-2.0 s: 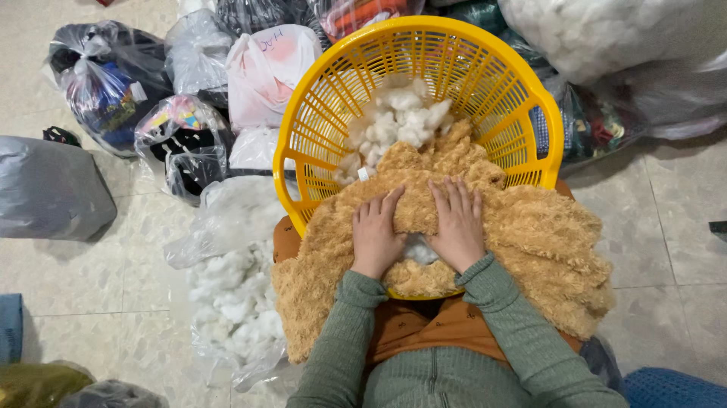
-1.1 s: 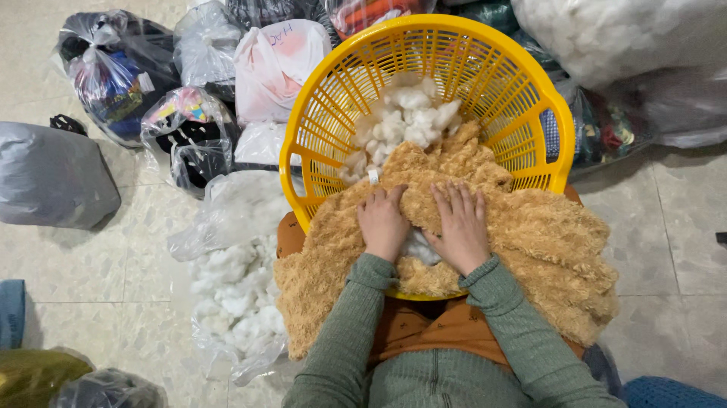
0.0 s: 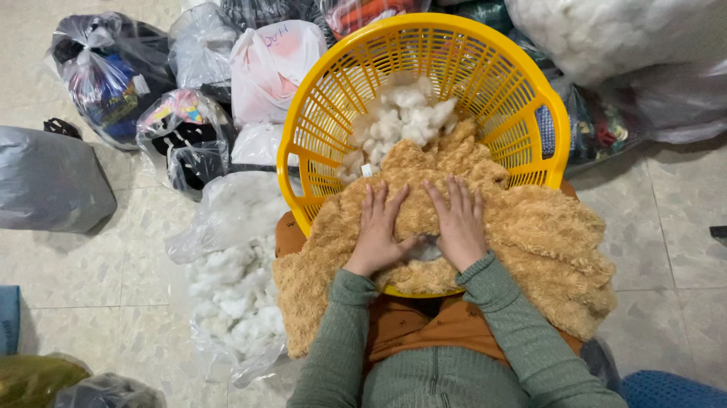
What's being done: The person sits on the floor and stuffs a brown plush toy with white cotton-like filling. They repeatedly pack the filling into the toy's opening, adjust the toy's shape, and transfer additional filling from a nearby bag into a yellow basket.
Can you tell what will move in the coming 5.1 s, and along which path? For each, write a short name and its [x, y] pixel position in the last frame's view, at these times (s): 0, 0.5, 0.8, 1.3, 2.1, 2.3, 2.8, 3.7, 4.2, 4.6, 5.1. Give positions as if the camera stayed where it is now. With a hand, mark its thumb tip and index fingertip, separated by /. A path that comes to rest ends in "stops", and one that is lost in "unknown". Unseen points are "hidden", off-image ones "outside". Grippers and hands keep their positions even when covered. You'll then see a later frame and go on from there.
left hand: [419, 239]/[405, 186] [419, 243]/[415, 202] [422, 239]/[414, 196] [428, 255]/[417, 213] [424, 261]/[417, 217] [424, 252]/[418, 195] [432, 230]/[419, 239] [418, 229]/[418, 193] [431, 239]/[427, 196] [422, 214]/[421, 195] [420, 213]/[419, 198]
right hand: [442, 231]/[429, 180] [432, 247]/[430, 200] [438, 244]/[431, 199] [452, 256]/[436, 219] [443, 262]/[429, 219] [432, 253]/[432, 201] [441, 266]/[443, 247] [438, 242]/[423, 190] [431, 238]/[427, 185] [422, 241]/[425, 191] [425, 241]/[425, 193]

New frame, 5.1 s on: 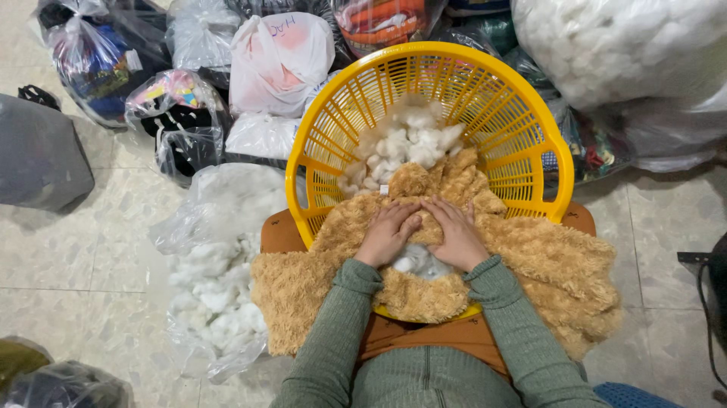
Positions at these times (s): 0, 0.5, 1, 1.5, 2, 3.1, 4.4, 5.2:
small clump of white filling: hidden hidden [368, 161] [368, 161] [379, 159] [415, 206] [433, 269] [434, 253]
left hand: [418, 219]/[417, 205] [410, 208]/[413, 195] [383, 164]/[375, 146] [397, 164]/[401, 136] [385, 154]/[382, 151] [415, 235]/[412, 207] [433, 267]/[429, 211] [445, 265]/[426, 200]
right hand: [420, 247]/[423, 199] [423, 248]/[424, 199] [420, 245]/[422, 201] [422, 243]/[421, 202] [420, 247]/[420, 204] [431, 244]/[426, 193] [452, 261]/[460, 199] [443, 263]/[461, 201]

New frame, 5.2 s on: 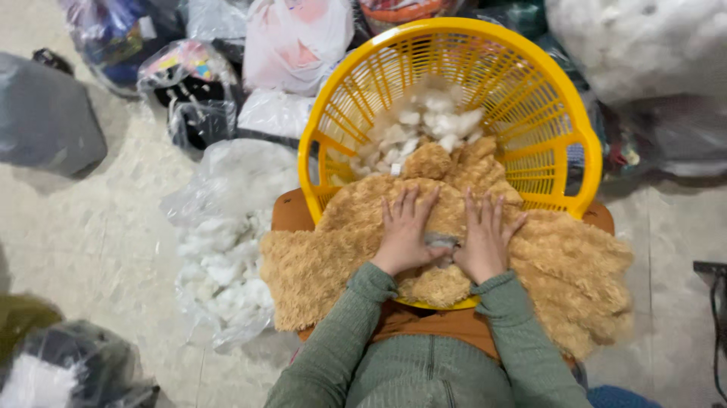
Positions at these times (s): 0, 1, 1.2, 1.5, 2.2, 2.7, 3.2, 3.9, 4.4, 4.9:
brown plush toy: [438, 232] [425, 212] [421, 213] [421, 211] [413, 224] [367, 260] [357, 265] [361, 259] [341, 239] [318, 230]
yellow plastic basket: [449, 162] [449, 162] [449, 162] [441, 149] [434, 140] [319, 200] [326, 212] [324, 229] [287, 219] [258, 203]
left hand: [451, 254]/[437, 188] [322, 217]/[298, 191] [360, 202]/[345, 174] [335, 162]/[315, 134] [313, 172]/[289, 149] [214, 295]/[197, 269] [231, 290]/[215, 264] [236, 287]/[222, 267] [223, 290]/[207, 274] [207, 276]/[192, 262]
right hand: [449, 253]/[472, 192] [434, 241]/[447, 181] [430, 247]/[440, 185] [432, 244]/[444, 183] [413, 260]/[421, 198] [391, 289]/[362, 235] [381, 287]/[359, 234] [418, 178]/[418, 130] [372, 150]/[364, 116] [351, 144]/[337, 110]

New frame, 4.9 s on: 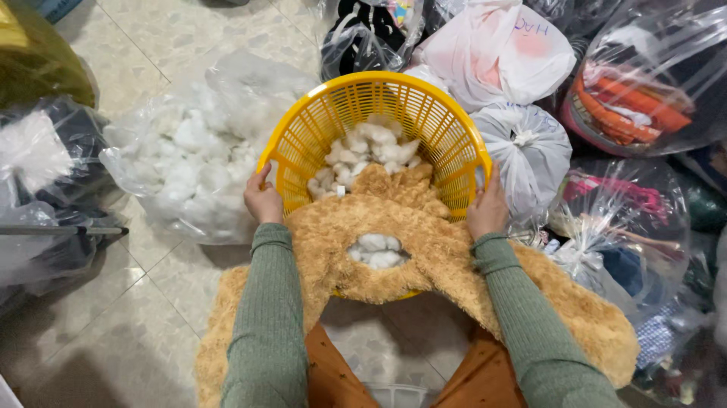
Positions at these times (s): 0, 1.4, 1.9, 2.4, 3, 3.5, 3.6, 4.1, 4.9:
brown plush toy: [389, 233] [408, 229] [406, 261] [384, 240] [375, 239] [377, 231] [379, 231] [391, 253] [388, 251]
yellow plastic basket: [377, 184] [416, 211] [416, 211] [416, 211] [373, 206] [373, 193] [374, 194] [380, 229] [381, 224]
left hand: [268, 188]/[267, 167] [450, 261]/[438, 231] [408, 290]/[407, 262] [400, 244]/[390, 215] [297, 217]/[278, 180] [277, 211]/[255, 175] [282, 216]/[255, 177] [288, 250]/[255, 214] [278, 243]/[257, 211]
right hand: [481, 190]/[502, 158] [577, 347]/[580, 349] [570, 324]/[575, 325] [588, 291]/[599, 289] [464, 188]/[460, 158] [470, 185]/[471, 152] [470, 184]/[472, 149] [484, 185]/[476, 157] [478, 201]/[491, 163]

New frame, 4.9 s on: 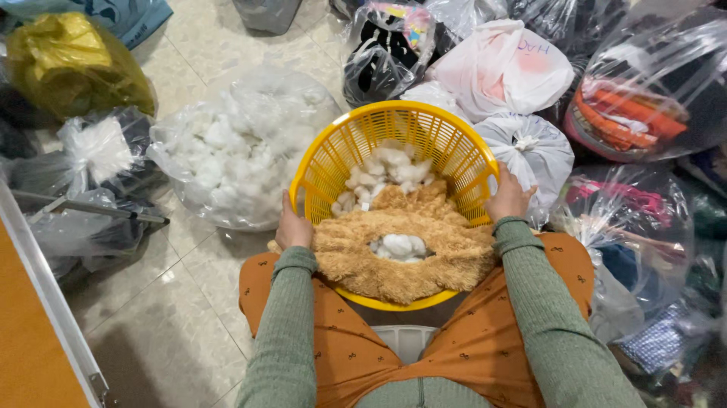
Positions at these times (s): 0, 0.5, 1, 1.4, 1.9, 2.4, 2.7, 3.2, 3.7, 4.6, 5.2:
brown plush toy: [400, 238] [415, 228] [438, 230] [443, 237] [470, 233] [460, 246] [453, 254] [391, 261] [412, 251] [426, 252] [421, 245]
yellow plastic basket: [395, 204] [411, 180] [430, 187] [433, 182] [468, 154] [463, 160] [460, 164] [402, 211] [411, 183] stops
open clear bag of white filling: [239, 150] [239, 150] [239, 150] [239, 150] [244, 137] [330, 191] [304, 193] hidden hidden hidden hidden
left hand: [299, 222]/[282, 192] [298, 197]/[275, 168] [304, 205]/[284, 175] [285, 165]/[282, 164] [322, 179]/[326, 179] [353, 206]/[352, 206] [296, 227]/[295, 220] [312, 240]/[303, 199] [359, 312]/[380, 291] [397, 233]/[390, 206] [389, 227]/[378, 205]
right hand: [488, 198]/[500, 161] [525, 164]/[534, 129] [555, 148]/[551, 117] [557, 147]/[554, 106] [600, 149]/[592, 111] unknown

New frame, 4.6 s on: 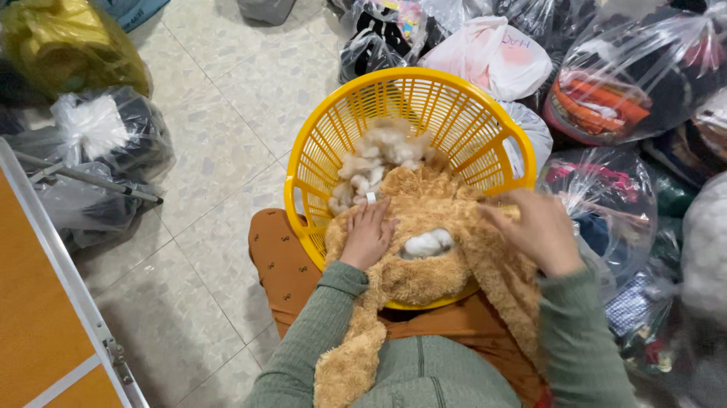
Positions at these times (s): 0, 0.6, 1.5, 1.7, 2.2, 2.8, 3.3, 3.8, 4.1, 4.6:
brown plush toy: [423, 240] [417, 235] [419, 221] [417, 226] [436, 187] [442, 214] [434, 214] [435, 220] stops
left hand: [394, 223]/[386, 197] [386, 217]/[374, 196] [396, 166]/[390, 147] [414, 165]/[413, 147] [414, 147]/[410, 132] [421, 163]/[420, 142] [411, 174]/[397, 150] [405, 169]/[392, 150] [444, 205]/[431, 160] [423, 213]/[421, 164]
right hand: [487, 213]/[505, 206] [445, 202]/[435, 183] [449, 197]/[449, 191] [443, 199]/[445, 193] [463, 156]/[463, 152] [477, 184]/[473, 179] [451, 173]/[457, 157] [440, 215]/[434, 189] [443, 199]/[442, 189] [434, 221]/[435, 179]

